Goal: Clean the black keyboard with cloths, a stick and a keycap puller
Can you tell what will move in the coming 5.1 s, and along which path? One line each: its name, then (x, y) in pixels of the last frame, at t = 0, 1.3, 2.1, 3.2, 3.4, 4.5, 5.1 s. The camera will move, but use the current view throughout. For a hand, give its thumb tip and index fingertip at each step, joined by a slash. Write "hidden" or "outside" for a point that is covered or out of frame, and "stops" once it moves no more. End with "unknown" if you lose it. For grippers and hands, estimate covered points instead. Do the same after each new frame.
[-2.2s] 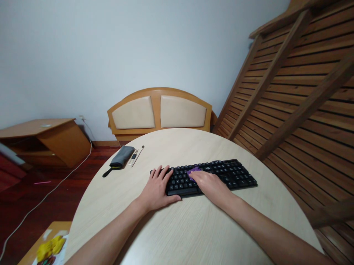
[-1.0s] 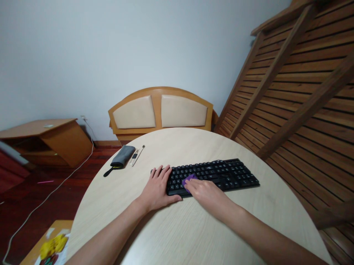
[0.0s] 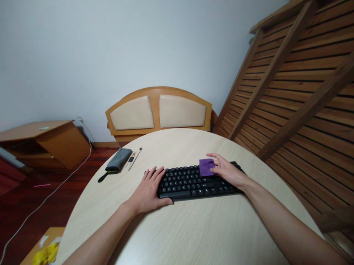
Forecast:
purple cloth: (207, 167) (243, 156) stops
white cleaning brush stick: (135, 159) (135, 159) (137, 156) (141, 162) (150, 163) (145, 178) (143, 179)
left hand: (172, 203)/(168, 170) (172, 203)/(168, 170) (144, 165)/(142, 162) (130, 170)/(133, 167) (140, 167)/(140, 171) (137, 174)/(132, 182) (133, 176)/(130, 183)
right hand: (210, 168)/(206, 156) (239, 157)/(238, 156) (203, 176)/(198, 167) (200, 178)/(194, 165) (203, 179)/(195, 168) (201, 179)/(198, 170) (201, 179)/(198, 170)

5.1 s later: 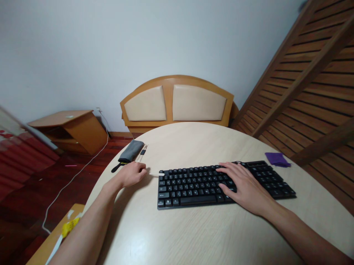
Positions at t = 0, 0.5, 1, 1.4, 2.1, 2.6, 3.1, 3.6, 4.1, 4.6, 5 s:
white cleaning brush stick: (154, 174) (162, 173) (157, 173) (154, 174) (154, 174) (161, 174) (175, 174) (164, 174) (154, 174) (154, 173) (160, 173)
left hand: (145, 171)/(141, 177) (156, 169)/(153, 174) (150, 170)/(145, 175) (146, 171)/(142, 175) (147, 171)/(142, 176) (155, 170)/(152, 174) (166, 172)/(164, 176) (155, 174)/(153, 175) (150, 172)/(142, 174) (150, 172)/(142, 175) (153, 173)/(149, 175)

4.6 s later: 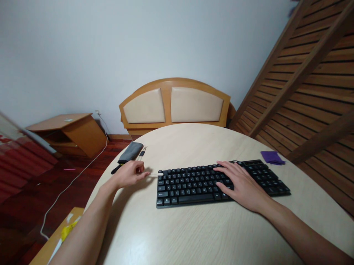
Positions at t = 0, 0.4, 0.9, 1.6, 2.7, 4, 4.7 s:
white cleaning brush stick: (153, 174) (158, 173) (165, 173) (175, 173) (152, 170) (171, 168) (177, 170)
left hand: (149, 173)/(141, 175) (152, 174)/(148, 175) (154, 173)/(156, 176) (163, 175)/(167, 176) (149, 166)/(143, 172) (160, 171)/(164, 173) (165, 172)/(170, 171)
right hand: (217, 182)/(214, 171) (217, 182)/(214, 170) (218, 182)/(214, 171) (217, 182)/(214, 171) (217, 182)/(214, 171) (217, 182)/(213, 171) (212, 187)/(208, 175)

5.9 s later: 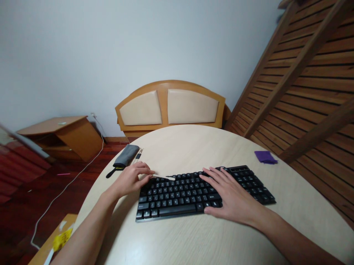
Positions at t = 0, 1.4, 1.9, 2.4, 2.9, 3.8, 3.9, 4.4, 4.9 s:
black keyboard: (205, 193) (201, 186) (201, 187) (201, 186) (200, 186) (198, 189) (198, 189) (189, 194) (186, 194)
white cleaning brush stick: (163, 177) (154, 172) (154, 173) (160, 173) (168, 172) (179, 175) (179, 175) (185, 178) (189, 178)
left hand: (152, 175)/(156, 176) (144, 170)/(144, 173) (145, 171)/(143, 175) (150, 174)/(150, 175) (157, 175)/(160, 176) (164, 178)/(170, 177) (164, 178)/(171, 177) (166, 182)/(177, 179) (170, 183)/(179, 181)
right hand: (206, 209)/(200, 177) (214, 191)/(212, 166) (214, 191)/(211, 168) (214, 191)/(211, 168) (212, 191)/(210, 168) (208, 194)/(205, 170) (208, 194)/(205, 171) (208, 206)/(203, 171) (213, 216)/(204, 172)

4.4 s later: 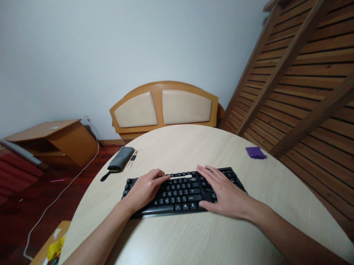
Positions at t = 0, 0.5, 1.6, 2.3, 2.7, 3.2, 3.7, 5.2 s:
black keyboard: (184, 193) (180, 193) (180, 193) (182, 194) (181, 190) (185, 182) (180, 182) (179, 182)
white cleaning brush stick: (179, 177) (183, 177) (182, 178) (200, 175) (199, 172) (199, 167) (199, 168) (191, 168)
left hand: (160, 182)/(172, 178) (165, 183)/(173, 180) (165, 180)/(173, 180) (183, 179)/(191, 177) (182, 177)/(189, 174) (184, 171)/(191, 168) (184, 170)/(190, 169) (174, 168)/(183, 168)
right hand: (202, 202)/(196, 169) (207, 212)/(198, 170) (214, 203)/(206, 166) (214, 188)/(206, 166) (213, 180)/(206, 165) (214, 175)/(208, 163) (213, 176)/(210, 162) (209, 182)/(207, 162)

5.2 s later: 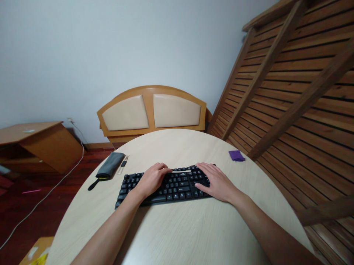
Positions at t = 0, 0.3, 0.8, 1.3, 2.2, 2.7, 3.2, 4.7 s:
black keyboard: (169, 185) (169, 185) (169, 186) (171, 185) (174, 184) (184, 182) stops
white cleaning brush stick: (180, 172) (178, 171) (171, 172) (161, 175) (145, 175) (139, 174) (130, 177) (144, 179)
left hand: (164, 172)/(173, 172) (163, 172)/(171, 173) (157, 171)/(165, 173) (147, 176)/(154, 177) (130, 177)/(138, 176) (123, 177)/(131, 176) (115, 178)/(121, 178) (129, 183)/(136, 182)
right hand: (196, 184)/(195, 166) (196, 184)/(195, 166) (196, 184)/(195, 166) (196, 184)/(195, 166) (201, 177)/(196, 165) (209, 173)/(205, 163) stops

